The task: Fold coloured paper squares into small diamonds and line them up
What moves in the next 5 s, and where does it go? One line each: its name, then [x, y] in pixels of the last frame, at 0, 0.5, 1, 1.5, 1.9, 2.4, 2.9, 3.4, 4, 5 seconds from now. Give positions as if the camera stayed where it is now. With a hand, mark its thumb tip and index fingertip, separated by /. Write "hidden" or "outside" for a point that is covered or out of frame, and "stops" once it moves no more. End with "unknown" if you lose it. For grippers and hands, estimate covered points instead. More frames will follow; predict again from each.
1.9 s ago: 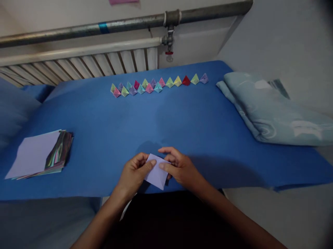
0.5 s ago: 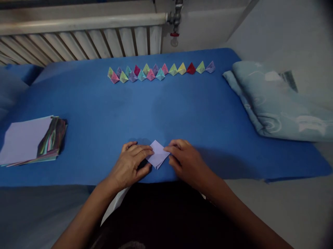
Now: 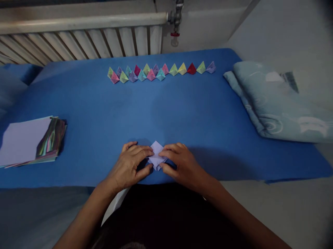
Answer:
left hand: [150, 164]/[155, 155] [147, 154]/[148, 153] [146, 152]/[149, 148] [148, 163]/[156, 154] [150, 161]/[153, 155] [146, 157]/[150, 154] [145, 154]/[147, 154] [148, 152]/[146, 153] [149, 151]/[146, 153] [147, 160]/[156, 157]
right hand: [163, 163]/[158, 157] [167, 152]/[166, 155] [167, 150]/[168, 153] [162, 159]/[160, 155] [157, 160]/[155, 156] [158, 156]/[154, 158] [157, 155]/[154, 156] [156, 152]/[157, 154] [154, 152]/[158, 154] [158, 147]/[154, 143]

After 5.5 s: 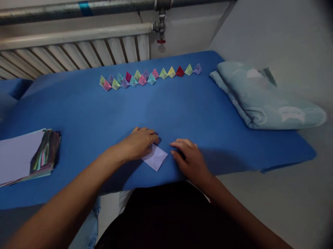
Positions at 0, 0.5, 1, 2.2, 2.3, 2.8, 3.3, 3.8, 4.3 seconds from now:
folded lavender paper: [155, 157] [154, 156] [157, 141] [155, 148] [155, 150] [157, 148] [156, 161] [157, 154] [156, 155]
left hand: [150, 146]/[157, 145] [146, 152]/[145, 149] [155, 148]/[145, 150] [157, 152]/[157, 145] [154, 151]/[157, 142] [148, 145]/[156, 144] [149, 166]/[156, 159] [148, 161]/[152, 158] [148, 158]/[148, 160]
right hand: [173, 150]/[168, 145] [175, 151]/[170, 146] [160, 148]/[157, 146] [163, 149]/[160, 152] [164, 149]/[158, 149] [163, 143]/[156, 144] [165, 164]/[158, 161] [168, 159]/[165, 159] [167, 155]/[168, 159]

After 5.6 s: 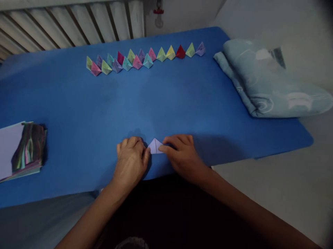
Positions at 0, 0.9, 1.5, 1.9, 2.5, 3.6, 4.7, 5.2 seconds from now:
left hand: [148, 147]/[145, 151] [143, 149]/[139, 150] [143, 164]/[154, 151] [145, 165]/[156, 152] [145, 164]/[155, 152] [138, 161]/[147, 148] [153, 150]/[156, 147] [156, 150]/[155, 145]
right hand: [167, 148]/[159, 150] [168, 152]/[153, 150] [169, 153]/[152, 150] [168, 148]/[153, 142] [163, 167]/[159, 150] [152, 171]/[150, 152] [168, 150]/[163, 146] [166, 149]/[162, 146]

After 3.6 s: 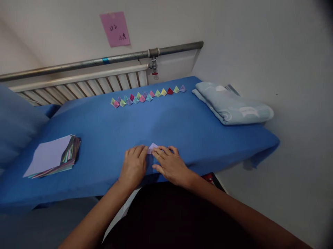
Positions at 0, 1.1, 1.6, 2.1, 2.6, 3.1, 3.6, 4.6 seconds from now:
left hand: [142, 157]/[148, 149] [153, 151]/[155, 150] [155, 151]/[154, 148] [151, 147]/[153, 149] [150, 141]/[150, 138] [152, 147]/[154, 145] [155, 146]/[151, 144] [152, 142]/[150, 151]
right hand: [152, 165]/[150, 152] [164, 150]/[160, 148] [162, 149]/[159, 149] [159, 146]/[156, 140] [160, 142]/[160, 134] [164, 144]/[158, 143] [163, 148]/[157, 148] [151, 155]/[152, 158]

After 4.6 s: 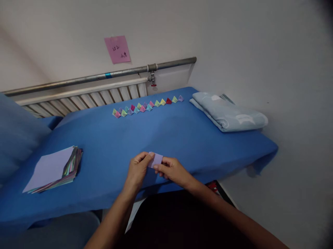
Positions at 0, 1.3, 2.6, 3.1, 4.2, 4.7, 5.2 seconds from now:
folded lavender paper: [156, 160] [159, 164] [156, 173] stops
left hand: [155, 152]/[153, 161] [150, 172]/[159, 165] [153, 180]/[155, 174] [153, 179]/[154, 175] [152, 177]/[154, 175] [152, 176]/[152, 175] [151, 176]/[156, 174]
right hand: [154, 165]/[155, 168] [157, 170]/[157, 174] [161, 179]/[156, 173] [161, 179]/[157, 173] [161, 175]/[159, 173] stops

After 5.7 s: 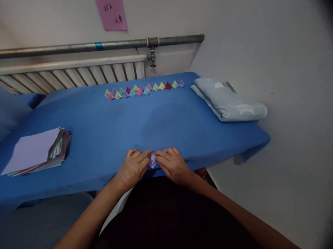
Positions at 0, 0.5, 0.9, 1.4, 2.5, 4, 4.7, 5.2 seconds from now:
folded lavender paper: [153, 160] [153, 159] [153, 159] [153, 159] [152, 160] [151, 161] [156, 147] [155, 149]
left hand: [147, 161]/[151, 162] [147, 161]/[153, 159] [148, 160]/[154, 156] [149, 156]/[151, 156] [148, 152]/[145, 155] [148, 155]/[150, 153] [154, 150]/[149, 150] [151, 149]/[152, 151]
right hand: [158, 162]/[153, 160] [157, 160]/[155, 159] [157, 158]/[156, 159] [156, 155]/[157, 158] [155, 152]/[158, 156] [161, 151]/[161, 150] [157, 149]/[155, 151] [158, 150]/[156, 151]

